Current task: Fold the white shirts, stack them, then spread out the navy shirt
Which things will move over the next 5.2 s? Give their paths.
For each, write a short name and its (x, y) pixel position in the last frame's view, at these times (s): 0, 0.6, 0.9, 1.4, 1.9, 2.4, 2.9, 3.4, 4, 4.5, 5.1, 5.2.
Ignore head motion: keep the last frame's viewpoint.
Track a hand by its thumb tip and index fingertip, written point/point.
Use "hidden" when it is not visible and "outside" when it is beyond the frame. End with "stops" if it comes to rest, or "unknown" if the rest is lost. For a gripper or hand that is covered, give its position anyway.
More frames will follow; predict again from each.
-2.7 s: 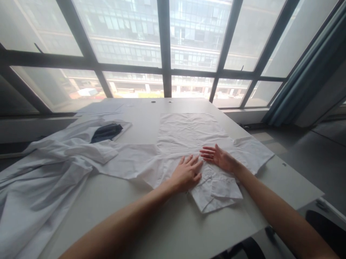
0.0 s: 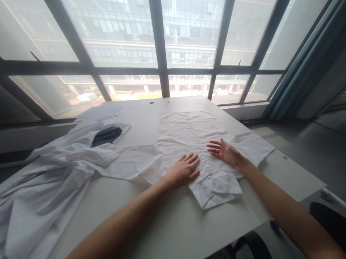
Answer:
left hand: (199, 173)/(201, 160) (199, 173)/(201, 160) (200, 173)/(201, 159) (199, 173)/(201, 159) (200, 173)/(201, 159) (200, 173)/(201, 159) (205, 155)/(208, 156) (179, 132)/(182, 133) (185, 134)/(189, 134) (177, 132)/(180, 130) (203, 153)/(201, 143) (203, 153)/(201, 143)
right hand: (220, 139)/(210, 142) (245, 137)/(240, 134) (221, 137)/(211, 140) (221, 139)/(214, 139) (222, 139)/(214, 139) (221, 139)/(213, 140) (220, 139)/(212, 140) (218, 140)/(212, 140) (218, 141)/(213, 141) (218, 141)/(212, 142) (212, 135)/(205, 136) (209, 133)/(201, 136)

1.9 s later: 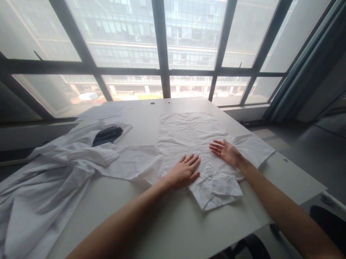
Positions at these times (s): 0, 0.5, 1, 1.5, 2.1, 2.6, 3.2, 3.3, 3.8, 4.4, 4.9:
left hand: (200, 174)/(202, 160) (200, 174)/(202, 160) (206, 156)/(208, 157) (180, 133)/(183, 134) (186, 135)/(190, 135) (178, 133)/(181, 131) (204, 154)/(202, 144) stops
right hand: (223, 140)/(214, 140) (222, 140)/(214, 141) (221, 140)/(213, 141) (219, 142)/(213, 141) (219, 142)/(213, 142) (218, 142)/(213, 143) (212, 136)/(205, 137) (210, 134)/(202, 137) (228, 122)/(222, 121) (228, 121)/(218, 121) (215, 130)/(202, 131)

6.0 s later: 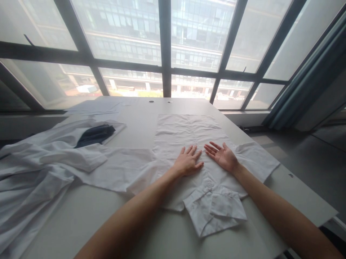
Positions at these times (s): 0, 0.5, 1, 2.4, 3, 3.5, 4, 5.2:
right hand: (222, 143)/(211, 142) (239, 146)/(226, 143) (237, 148)/(230, 145) (232, 149)/(228, 145) stops

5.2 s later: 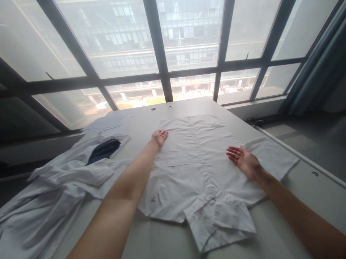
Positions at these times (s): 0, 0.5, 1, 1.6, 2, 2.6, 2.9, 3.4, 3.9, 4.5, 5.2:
left hand: (166, 132)/(167, 129) (193, 145)/(194, 141) (181, 184)/(183, 170) (187, 182)/(187, 164) (191, 146)/(192, 137) (192, 137)/(194, 132) (184, 126)/(188, 126) (169, 117)/(173, 118) (184, 119)/(185, 118) (181, 126)/(185, 128) (163, 124)/(165, 123)
right hand: (240, 148)/(233, 148) (240, 148)/(233, 148) (222, 161)/(217, 155) (221, 159)/(217, 154) (204, 128)/(195, 131) (217, 112)/(207, 113) (202, 117)/(192, 122) (209, 110)/(201, 113) (198, 113)/(192, 117) (209, 110)/(203, 110) (223, 109)/(212, 109)

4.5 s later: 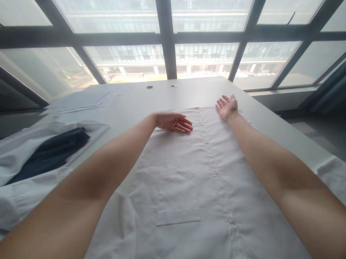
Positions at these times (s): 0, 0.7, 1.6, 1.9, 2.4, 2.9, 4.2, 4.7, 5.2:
white long-sleeved collared shirt: (217, 177) (217, 177) (217, 177) (217, 177) (217, 177) hidden (210, 174) (210, 168) (216, 190)
left hand: (186, 117)/(192, 121) (159, 111)/(162, 109) (180, 244)/(184, 206) (192, 225)/(189, 189) (188, 213)/(186, 182) unknown
right hand: (232, 95)/(221, 95) (260, 95)/(241, 95) (268, 204)/(255, 177) (242, 187)/(241, 167) (283, 171)/(275, 156) unknown

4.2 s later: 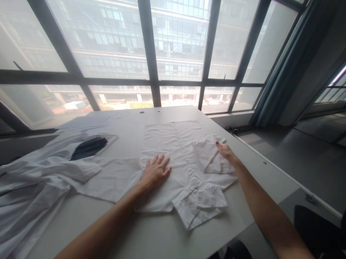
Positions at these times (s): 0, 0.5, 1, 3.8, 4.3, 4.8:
right hand: (215, 141)/(214, 144) (211, 144)/(212, 147) (197, 154)/(191, 143) (216, 141)/(214, 145) (217, 140)/(214, 145) (215, 143)/(214, 145)

